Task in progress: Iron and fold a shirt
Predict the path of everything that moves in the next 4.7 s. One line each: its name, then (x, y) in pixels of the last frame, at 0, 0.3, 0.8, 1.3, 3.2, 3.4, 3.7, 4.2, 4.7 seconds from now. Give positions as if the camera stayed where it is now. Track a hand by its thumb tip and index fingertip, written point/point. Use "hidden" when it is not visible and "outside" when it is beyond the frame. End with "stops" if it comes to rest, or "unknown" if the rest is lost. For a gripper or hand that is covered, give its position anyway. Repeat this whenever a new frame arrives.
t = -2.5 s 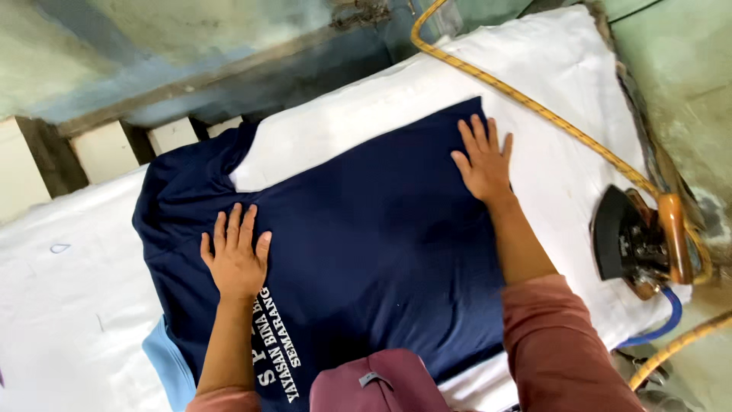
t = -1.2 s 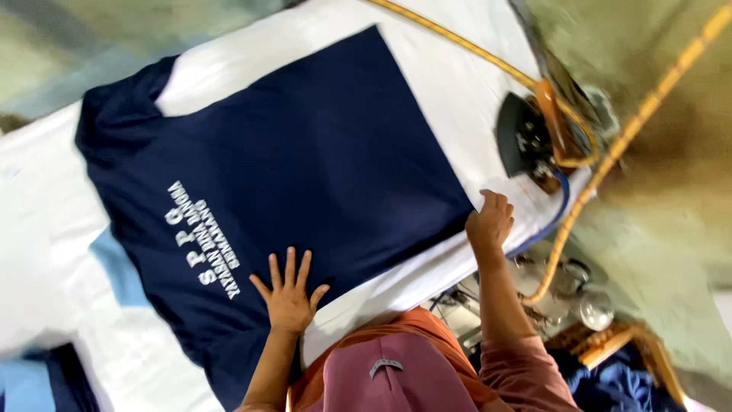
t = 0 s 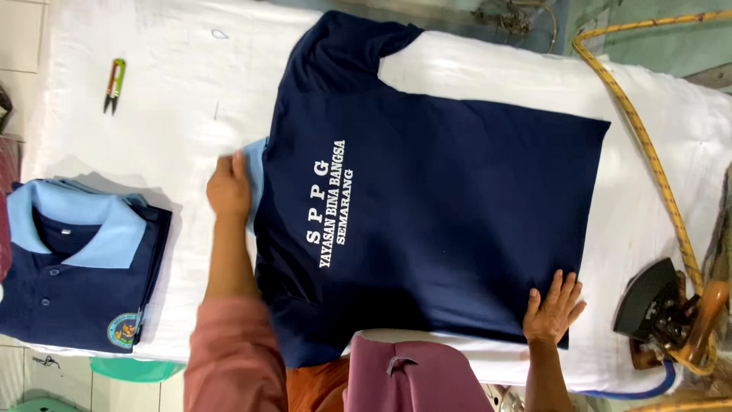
navy long-sleeved polo shirt with white lettering: (417, 206) (421, 209) (421, 206) (410, 204) (415, 177) (423, 179) (422, 185) (416, 195) (413, 199)
left hand: (241, 156)/(240, 163) (247, 217)/(233, 196) (262, 274)/(253, 279) (260, 337)/(247, 343) (179, 322)/(187, 317) (229, 242)/(238, 244) (328, 266)/(333, 248) (250, 265)/(272, 246) (262, 245)/(260, 245)
right hand: (535, 289)/(560, 271) (535, 290)/(561, 272) (534, 291)/(560, 274) (538, 297)/(562, 280) (590, 234)/(584, 231) (562, 237)/(581, 229) (378, 317)/(390, 247) (380, 209)/(379, 193) (390, 111)/(391, 96)

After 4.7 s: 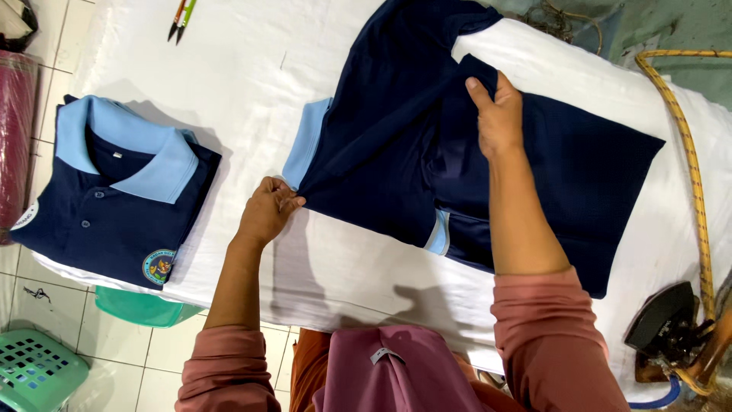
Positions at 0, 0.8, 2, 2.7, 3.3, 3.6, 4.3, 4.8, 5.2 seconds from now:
navy long-sleeved polo shirt with white lettering: (463, 177) (466, 169) (493, 162) (476, 165) (479, 164) (479, 164) (469, 168) stops
left hand: (301, 199)/(297, 200) (401, 196)/(407, 189) (470, 255)/(479, 217) (442, 244)/(459, 218) (438, 246)/(455, 217) (376, 213)/(356, 177) (320, 197)/(308, 205) (335, 190)/(309, 168) (370, 177)/(356, 141)
right hand: (468, 80)/(472, 65) (602, 256)/(597, 228) (574, 266)/(602, 254) (444, 244)/(444, 242) (580, 341)/(577, 344) (574, 254)/(606, 242) (575, 257)/(600, 243) (574, 259)/(599, 245) (481, 182)/(486, 179)

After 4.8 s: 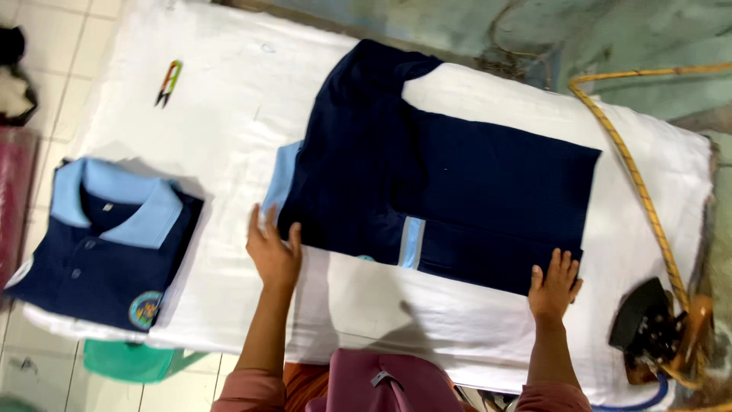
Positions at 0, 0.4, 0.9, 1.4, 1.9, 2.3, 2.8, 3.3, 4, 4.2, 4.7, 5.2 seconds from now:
navy long-sleeved polo shirt with white lettering: (426, 192) (426, 192) (428, 184) (448, 195) (451, 199) (448, 195) (434, 192) (427, 191) (437, 194) stops
left hand: (297, 221)/(272, 204) (333, 208)/(318, 177) (416, 210)/(406, 162) (370, 206)/(372, 203) (346, 221)/(350, 228) (356, 218)/(340, 220) (389, 215)/(395, 210) (304, 216)/(288, 193) (292, 223)/(292, 220) (287, 226)/(290, 223) (373, 220)/(372, 191) (419, 236)/(408, 201)
right hand: (536, 265)/(557, 249) (438, 203)/(443, 200) (400, 184)/(401, 172) (424, 223)/(423, 207) (422, 239)/(423, 231) (423, 221)/(428, 219) (401, 236)/(412, 176) (519, 47)/(512, 34) (593, 241)/(597, 242) (569, 268)/(569, 274) (486, 211)/(483, 202) (409, 168)/(416, 177)

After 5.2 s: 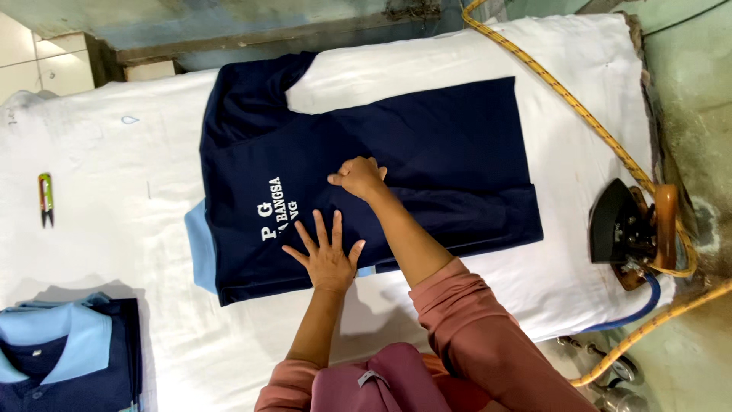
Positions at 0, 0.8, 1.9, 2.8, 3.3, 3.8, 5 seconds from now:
navy long-sleeved polo shirt with white lettering: (366, 189) (369, 196) (365, 196) (365, 192) (365, 192) (369, 193) (370, 216)
left hand: (363, 241)/(338, 212) (389, 220)/(374, 187) (388, 223)/(373, 188) (333, 253)/(316, 222) (216, 224)/(201, 212) (220, 189)/(211, 182) (217, 197)/(220, 191)
right hand: (325, 178)/(338, 182) (504, 193)/(505, 200) (498, 211)/(502, 194) (457, 218)/(476, 189) (469, 199)/(478, 185) (458, 98)/(447, 80) (351, 107)/(352, 102)

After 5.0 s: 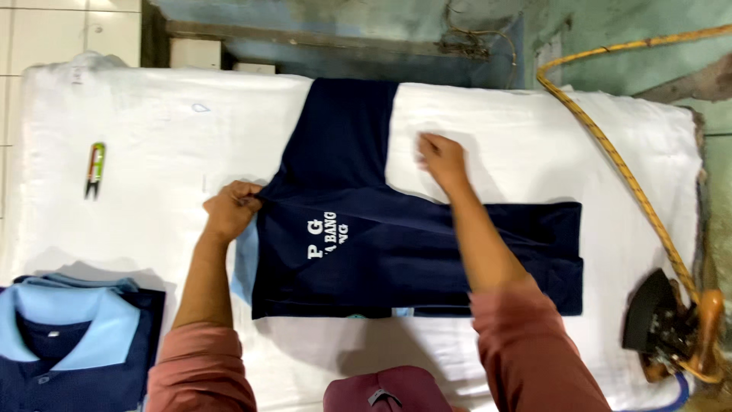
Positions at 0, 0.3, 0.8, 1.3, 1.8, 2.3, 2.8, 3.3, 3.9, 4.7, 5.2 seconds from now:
navy long-sleeved polo shirt with white lettering: (412, 252) (411, 255) (416, 261) (413, 258) (412, 248) (404, 252) (394, 253) (417, 258) (408, 257) (409, 261) (420, 284)
left hand: (263, 200)/(267, 194) (262, 204)/(264, 198) (253, 201)/(266, 207) (321, 226)/(313, 193) (439, 275)/(447, 224) (423, 250)/(420, 242) (443, 255)/(448, 214) (306, 190)/(296, 196) (288, 227)/(282, 227) (360, 340)/(358, 329) (364, 336)/(371, 331)
right hand: (420, 142)/(420, 136) (376, 129)/(385, 119) (395, 310)/(378, 297) (464, 261)/(461, 254) (567, 248)/(582, 243) (602, 260)/(613, 259) (595, 219)/(603, 225) (542, 229)/(567, 213) (466, 266)/(486, 254) (377, 332)/(371, 325) (407, 347)/(386, 352)

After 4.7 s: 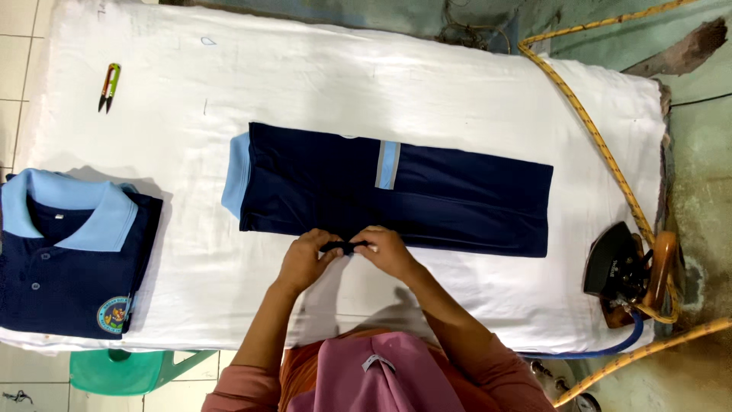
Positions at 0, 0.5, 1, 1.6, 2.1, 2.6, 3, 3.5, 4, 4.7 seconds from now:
left hand: (341, 250)/(339, 242) (341, 222)/(347, 223) (341, 249)/(346, 237) (338, 242)/(333, 214) (375, 258)/(370, 250) (256, 157)/(278, 152) (251, 157)/(274, 152) (278, 144)/(280, 142) (288, 144)/(280, 143) (396, 212)/(379, 174)
right hand: (357, 247)/(352, 241) (378, 234)/(359, 233) (382, 256)/(378, 255) (394, 246)/(391, 237) (388, 272)/(394, 217) (446, 260)/(441, 254) (527, 300)/(525, 285) (523, 193)/(518, 192) (480, 190)/(497, 173) (451, 194)/(464, 171)

